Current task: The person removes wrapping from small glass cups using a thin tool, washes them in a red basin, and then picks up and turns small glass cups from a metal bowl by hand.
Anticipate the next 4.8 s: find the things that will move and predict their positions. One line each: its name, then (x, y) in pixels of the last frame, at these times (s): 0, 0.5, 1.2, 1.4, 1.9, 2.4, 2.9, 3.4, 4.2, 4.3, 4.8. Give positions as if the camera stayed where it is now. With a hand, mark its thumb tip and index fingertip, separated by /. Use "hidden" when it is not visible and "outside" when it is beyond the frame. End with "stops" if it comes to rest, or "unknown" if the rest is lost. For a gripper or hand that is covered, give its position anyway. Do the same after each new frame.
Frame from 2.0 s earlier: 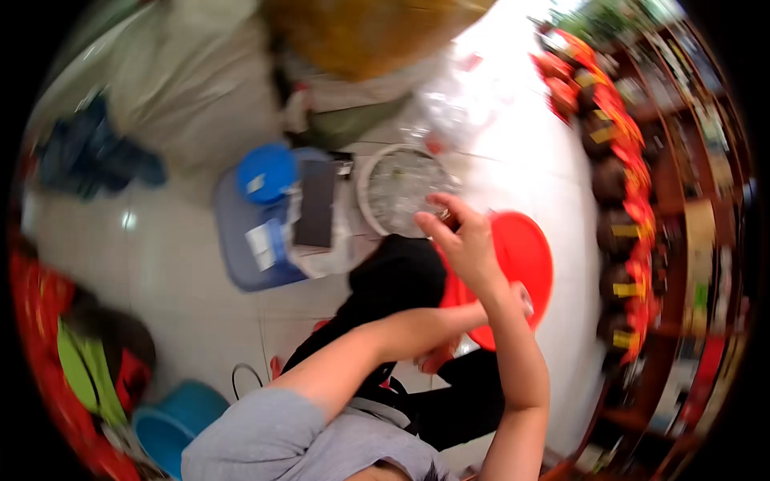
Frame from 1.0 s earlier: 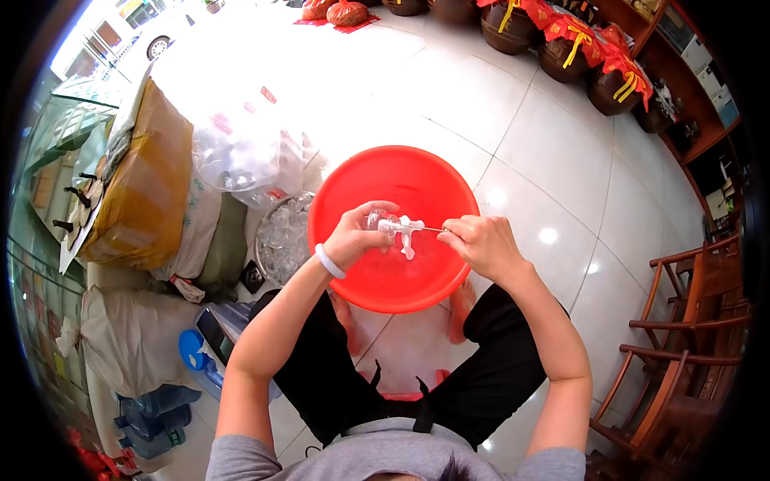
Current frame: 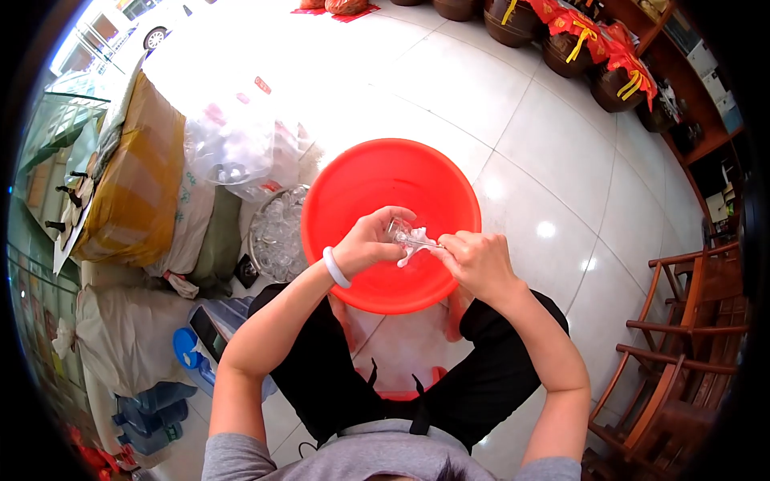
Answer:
small clear glass cup: (401, 232) (392, 225) (387, 236) (382, 227) (372, 227) (373, 223) (374, 222) (374, 224) (371, 225) (362, 219) (350, 209)
thin metal tool with dark handle: (433, 247) (434, 241) (432, 254) (413, 257) (412, 251) (415, 249) (393, 266) (404, 256) (402, 257) (413, 255) (418, 240)
white wipe: (414, 243) (406, 242) (404, 264) (394, 255) (389, 254) (387, 248) (381, 258) (384, 255) (377, 262) (379, 254) (380, 239)
left hand: (402, 254)/(415, 219) (396, 246)/(407, 212) (395, 258)/(408, 227) (393, 247)/(399, 220) (368, 206)/(382, 230) (363, 201)/(379, 227) (368, 202)/(383, 219) (372, 205)/(386, 219) (350, 204)/(383, 217) (341, 202)/(376, 213) (323, 198)/(368, 204)
right hand: (438, 251)/(446, 248) (436, 251)/(442, 247) (428, 264)/(425, 259) (414, 263)/(414, 279) (402, 260)/(413, 267) (405, 254)/(417, 260) (394, 265)/(398, 285) (399, 260)/(404, 276) (395, 266)/(400, 276) (399, 261)/(407, 269) (415, 247)/(433, 253)

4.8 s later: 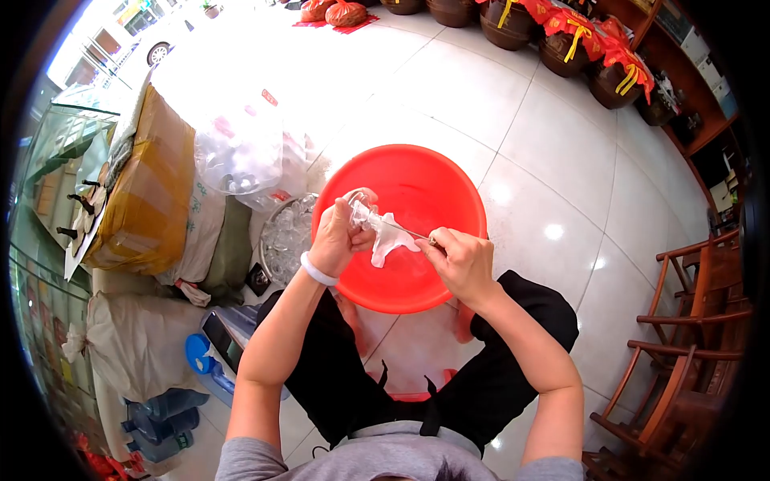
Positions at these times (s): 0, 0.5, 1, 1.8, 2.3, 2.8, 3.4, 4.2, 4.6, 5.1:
small clear glass cup: (359, 208) (369, 212) (374, 219) (373, 219) (358, 209) (366, 210) (376, 218) (379, 225) (386, 228) (389, 230)
thin metal tool with dark handle: (423, 237) (425, 239) (422, 246) (414, 249) (420, 232) (421, 230) (420, 236) (412, 250) (409, 255) (418, 250)
white wipe: (387, 236) (394, 238) (396, 242) (395, 243) (395, 233) (396, 232) (397, 232) (394, 244) (393, 256) (403, 253)
left hand: (333, 197)/(375, 204) (349, 197)/(381, 204) (364, 206)/(384, 210) (356, 198)/(382, 212) (340, 189)/(367, 205) (346, 190)/(374, 205) (366, 205)/(381, 207) (368, 202)/(388, 217) (378, 211)/(396, 219) (379, 209)/(399, 219)
right hand: (421, 243)/(438, 248) (424, 245)/(442, 249) (410, 253)/(419, 255) (403, 254)/(402, 259) (420, 241)/(431, 237) (428, 238)/(439, 236) (424, 244)/(436, 244) (403, 247)/(403, 262) (408, 251)/(405, 270) (412, 249)/(408, 257)

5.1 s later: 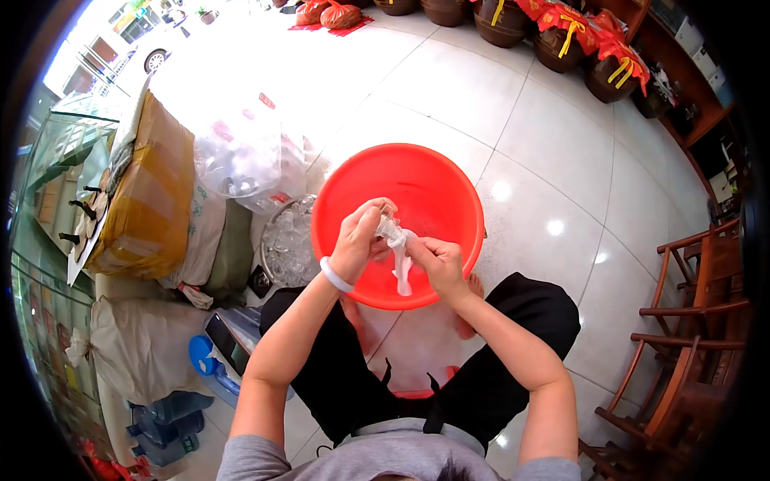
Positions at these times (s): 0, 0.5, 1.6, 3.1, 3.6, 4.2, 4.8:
small clear glass cup: (385, 225) (384, 215) (365, 212) (372, 213) (385, 215) (367, 211) (373, 210)
thin metal tool with dark handle: (415, 244) (413, 239) (409, 235) (416, 218) (407, 212) (422, 228) (418, 230)
white wipe: (399, 247) (399, 236) (390, 239) (400, 235) (404, 230) (384, 223) (386, 235)
left hand: (375, 204)/(395, 213) (380, 215)/(393, 204) (356, 205)/(375, 203) (363, 202)/(380, 200) (377, 202)/(389, 203) (361, 196)/(370, 206) (366, 197)/(376, 208)
right hand: (409, 243)/(405, 252) (408, 238)/(405, 258) (408, 239)/(412, 246) (416, 234)/(422, 236) (408, 226)/(417, 215) (430, 236)/(437, 234) (426, 237)/(436, 241)

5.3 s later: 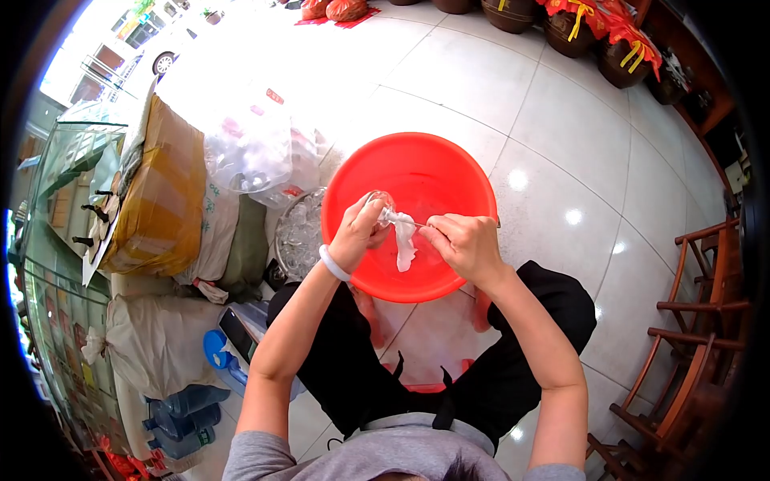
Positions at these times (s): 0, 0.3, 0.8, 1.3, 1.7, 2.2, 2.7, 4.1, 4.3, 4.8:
small clear glass cup: (380, 208) (382, 205) (383, 211) (382, 205) (386, 209) (388, 208) (368, 196) (387, 197) (387, 200) (396, 205)
thin metal tool with dark handle: (419, 225) (412, 237) (419, 230) (417, 226) (415, 231) (423, 229) (419, 224) (422, 243) (423, 234) (432, 234)
white wipe: (403, 234) (400, 229) (409, 238) (404, 235) (400, 226) (408, 225) (396, 219) (403, 235) (403, 236) (411, 239)
left hand: (380, 198)/(389, 213) (381, 201)/(391, 207) (387, 212)/(395, 207) (369, 196)/(391, 201) (379, 208)/(393, 189) (395, 222)/(396, 186) (379, 208)/(377, 182) (391, 213)/(396, 180) (393, 207)/(394, 183) (390, 210)/(403, 185)
right hand: (428, 230)/(433, 231) (421, 233)/(416, 253) (416, 233)/(418, 235) (413, 228)/(417, 225) (415, 232)/(409, 244) (418, 231)/(421, 236) (425, 230)/(432, 231) (418, 223)/(414, 248) (418, 224)/(416, 244) (426, 224)/(429, 247)

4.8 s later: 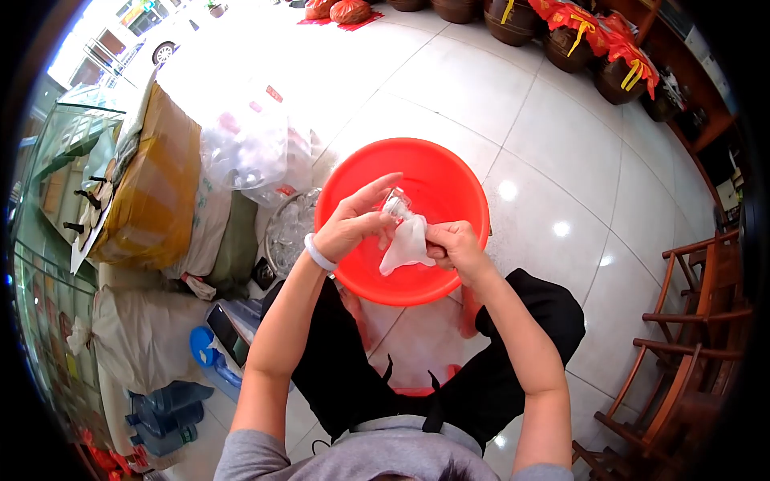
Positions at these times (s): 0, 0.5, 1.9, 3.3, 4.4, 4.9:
small clear glass cup: (396, 207) (388, 221) (392, 217) (394, 224) (398, 221) (393, 232)
left hand: (390, 212)/(403, 188) (382, 202)/(397, 212) (390, 230)/(402, 203) (387, 222)/(402, 210) (389, 230)/(401, 200) (384, 215)/(404, 231)
right hand: (423, 228)/(425, 250) (424, 234)/(425, 233) (428, 238)/(425, 238) (427, 244)/(424, 245) (429, 238)/(420, 243) (433, 244)/(437, 242)

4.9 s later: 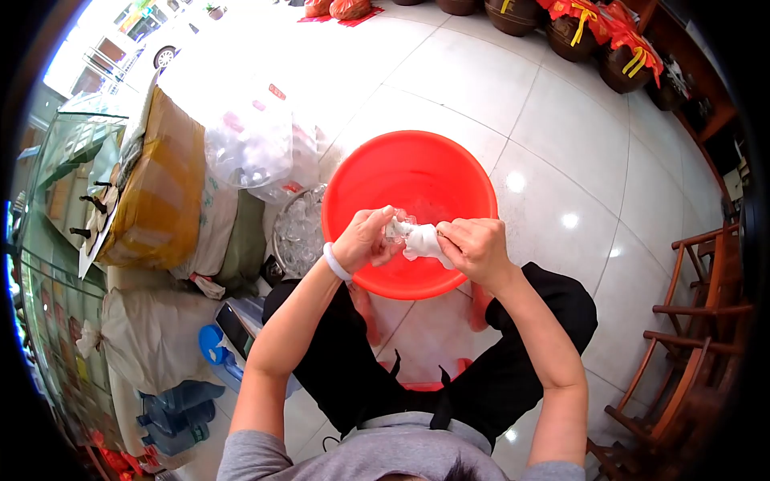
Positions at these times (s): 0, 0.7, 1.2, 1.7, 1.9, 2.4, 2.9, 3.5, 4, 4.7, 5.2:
small clear glass cup: (398, 225) (399, 223) (400, 218) (393, 235) (401, 219) (401, 222) (407, 211) (400, 235) (405, 220) (407, 220) (398, 235)
left hand: (389, 208)/(410, 223) (394, 227)/(408, 210) (401, 236)/(407, 194) (391, 214)/(406, 224) (392, 212)/(407, 198) (394, 222)/(407, 207) (400, 232)/(402, 185) (393, 215)/(406, 235) (401, 232)/(410, 199) (400, 223)/(408, 198) (394, 212)/(402, 234)

